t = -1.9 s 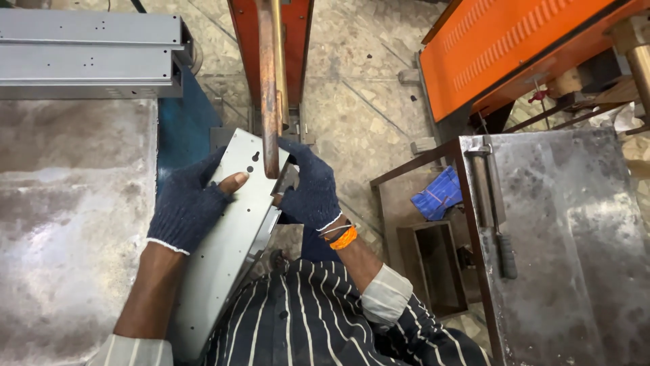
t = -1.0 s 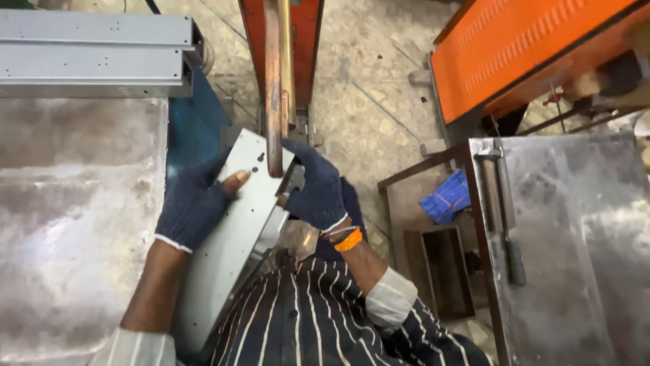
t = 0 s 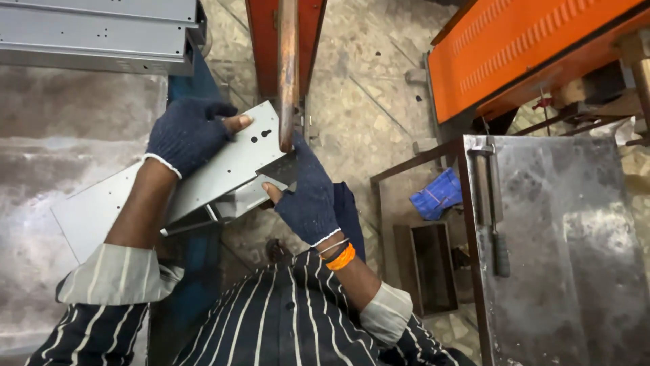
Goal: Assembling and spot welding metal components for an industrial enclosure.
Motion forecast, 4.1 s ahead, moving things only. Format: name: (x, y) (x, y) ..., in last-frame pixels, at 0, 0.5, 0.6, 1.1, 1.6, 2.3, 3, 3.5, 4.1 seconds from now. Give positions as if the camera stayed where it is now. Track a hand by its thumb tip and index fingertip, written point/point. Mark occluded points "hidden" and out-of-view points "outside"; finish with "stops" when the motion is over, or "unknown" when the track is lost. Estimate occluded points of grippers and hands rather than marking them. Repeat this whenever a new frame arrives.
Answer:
grey sheet-metal enclosure frame: (183, 191) (191, 198) (194, 199) (189, 244) (233, 264) (314, 257) (340, 247) (305, 233) (420, 272)
small flat metal strip: hidden hidden hidden hidden (341, 188) (359, 177) (403, 182) (423, 215) (434, 114)
left hand: (250, 118)/(236, 119) (245, 129)/(236, 130) (245, 123)/(237, 126) (217, 152)/(212, 173) (264, 180)/(257, 176) (371, 190)/(355, 198) (417, 197)/(397, 199) (429, 233)/(406, 243) (443, 131)/(431, 152)
right hand: (267, 185)/(297, 138) (277, 195)/(301, 145) (282, 196)/(301, 146) (295, 191)/(290, 165) (353, 200)/(351, 188) (448, 231)/(448, 220) (447, 268)/(481, 228) (380, 276)/(386, 265) (457, 310)/(479, 316)

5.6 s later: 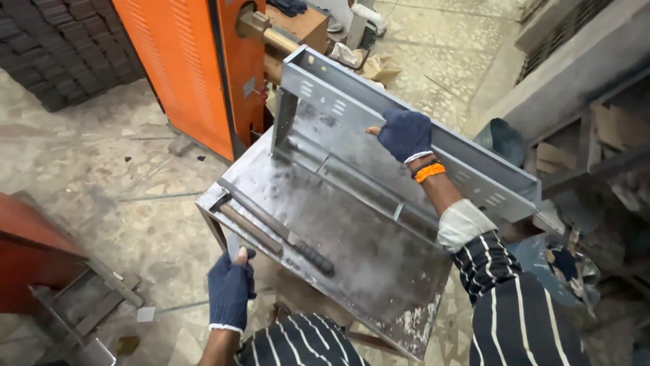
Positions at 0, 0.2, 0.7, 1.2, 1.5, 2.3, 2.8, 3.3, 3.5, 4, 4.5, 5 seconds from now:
grey sheet-metal enclosure frame: (391, 163) (397, 134) (407, 128) (415, 123) (403, 122) outside stops
flat metal file with dark handle: (276, 227) (276, 227) (276, 227) (276, 227) (276, 227) (285, 221) (158, 242) outside outside outside outside outside
small flat metal strip: (233, 245) (230, 251) (245, 240) (236, 245) (227, 235) (193, 284) hidden hidden hidden hidden hidden hidden
left hand: (241, 250)/(252, 256) (238, 250)/(248, 265) (252, 242)/(256, 263) (245, 246)/(253, 260) (237, 237)/(246, 248) (198, 284)/(203, 274) outside outside outside outside outside outside
right hand: (365, 132)/(389, 127) (369, 115)/(387, 111) (363, 125)/(376, 108) (373, 120)/(388, 103) (380, 115)/(392, 87) (319, 246)/(325, 234) (227, 262)/(231, 255) outside outside/(77, 362) outside outside outside

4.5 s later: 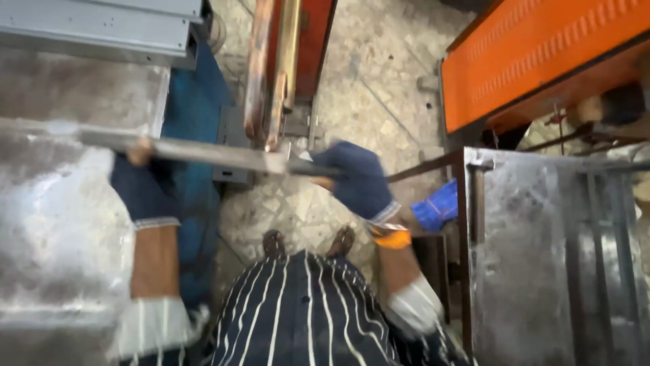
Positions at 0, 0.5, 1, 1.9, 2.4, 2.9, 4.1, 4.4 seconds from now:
flat metal file with dark handle: (213, 154) (209, 131) (230, 130) (277, 143) (287, 150) (253, 135) (246, 112) (222, 142)
left hand: (145, 142)/(134, 136) (141, 103)/(142, 112) (164, 109)/(155, 112) (206, 137)/(203, 134) (224, 138)/(225, 145) (177, 126)/(191, 132) (172, 91)/(180, 98) (163, 118)/(172, 120)
right hand: (312, 181)/(317, 160) (310, 169)/(320, 153) (322, 169)/(333, 148) (375, 168)/(381, 149) (384, 179)/(392, 156) (369, 173)/(379, 150) (352, 152)/(372, 128) (325, 195)/(331, 167)

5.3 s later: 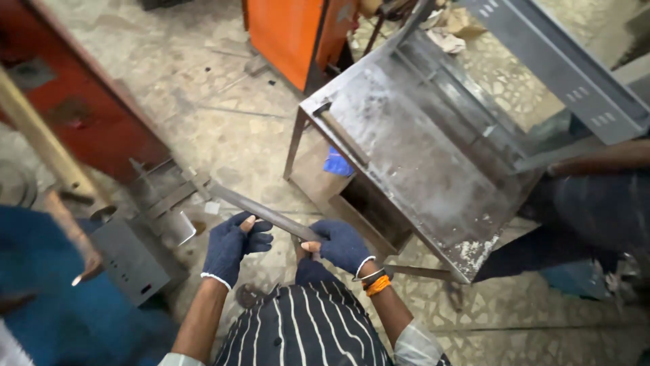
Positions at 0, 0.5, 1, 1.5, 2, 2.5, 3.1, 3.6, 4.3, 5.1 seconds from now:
grey sheet-metal enclosure frame: outside outside outside outside outside outside outside outside (204, 310) (283, 319)
flat metal file with dark handle: (269, 215) (349, 138) (354, 113) (347, 115) (362, 142) stops
small flat metal strip: hidden (231, 194) (231, 179) (239, 180) (178, 230) hidden hidden hidden hidden hidden
left hand: (250, 218)/(259, 215) (245, 199)/(255, 204) (243, 176)/(256, 185) (254, 187)/(258, 178) (201, 234)/(192, 213) outside outside (168, 273)/(158, 276) (228, 215)/(224, 219) (236, 273)/(242, 260)
right hand: (305, 246)/(311, 235) (356, 169)/(363, 167) (358, 138)/(367, 132) (356, 145)/(365, 140) (295, 157)/(294, 148) (150, 311)/(142, 302) (147, 316)/(141, 305) (176, 245)/(178, 240) (227, 184)/(213, 185) (247, 228)/(234, 214)

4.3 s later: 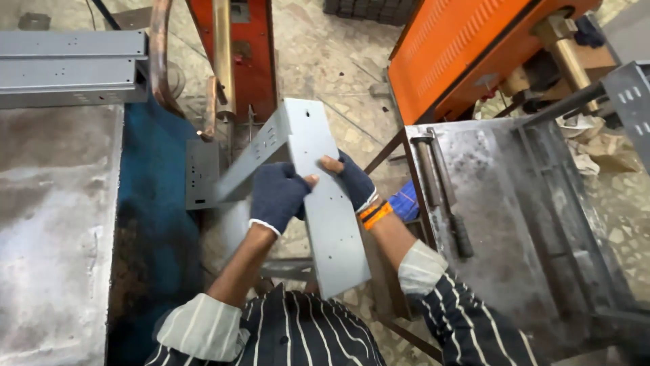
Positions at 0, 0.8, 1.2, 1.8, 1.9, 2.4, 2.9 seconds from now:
grey sheet-metal enclosure frame: (300, 203) (347, 225) (298, 224) (267, 203) (267, 197) (249, 198) (260, 190)
small flat metal strip: hidden hidden (225, 228) (201, 203) (197, 199) (175, 177) (178, 138)
left hand: (316, 176)/(309, 179) (290, 227)/(297, 222) (229, 216)/(249, 214) (237, 212)/(250, 194) (245, 213)/(257, 192) (187, 192)/(182, 158) (178, 142)/(181, 137)
right hand: (326, 157)/(312, 153) (323, 196)/(317, 182) (266, 205)/(262, 189) (246, 158)/(252, 149) (242, 161)/(264, 128) (228, 183)/(231, 114) (238, 185)/(233, 116)

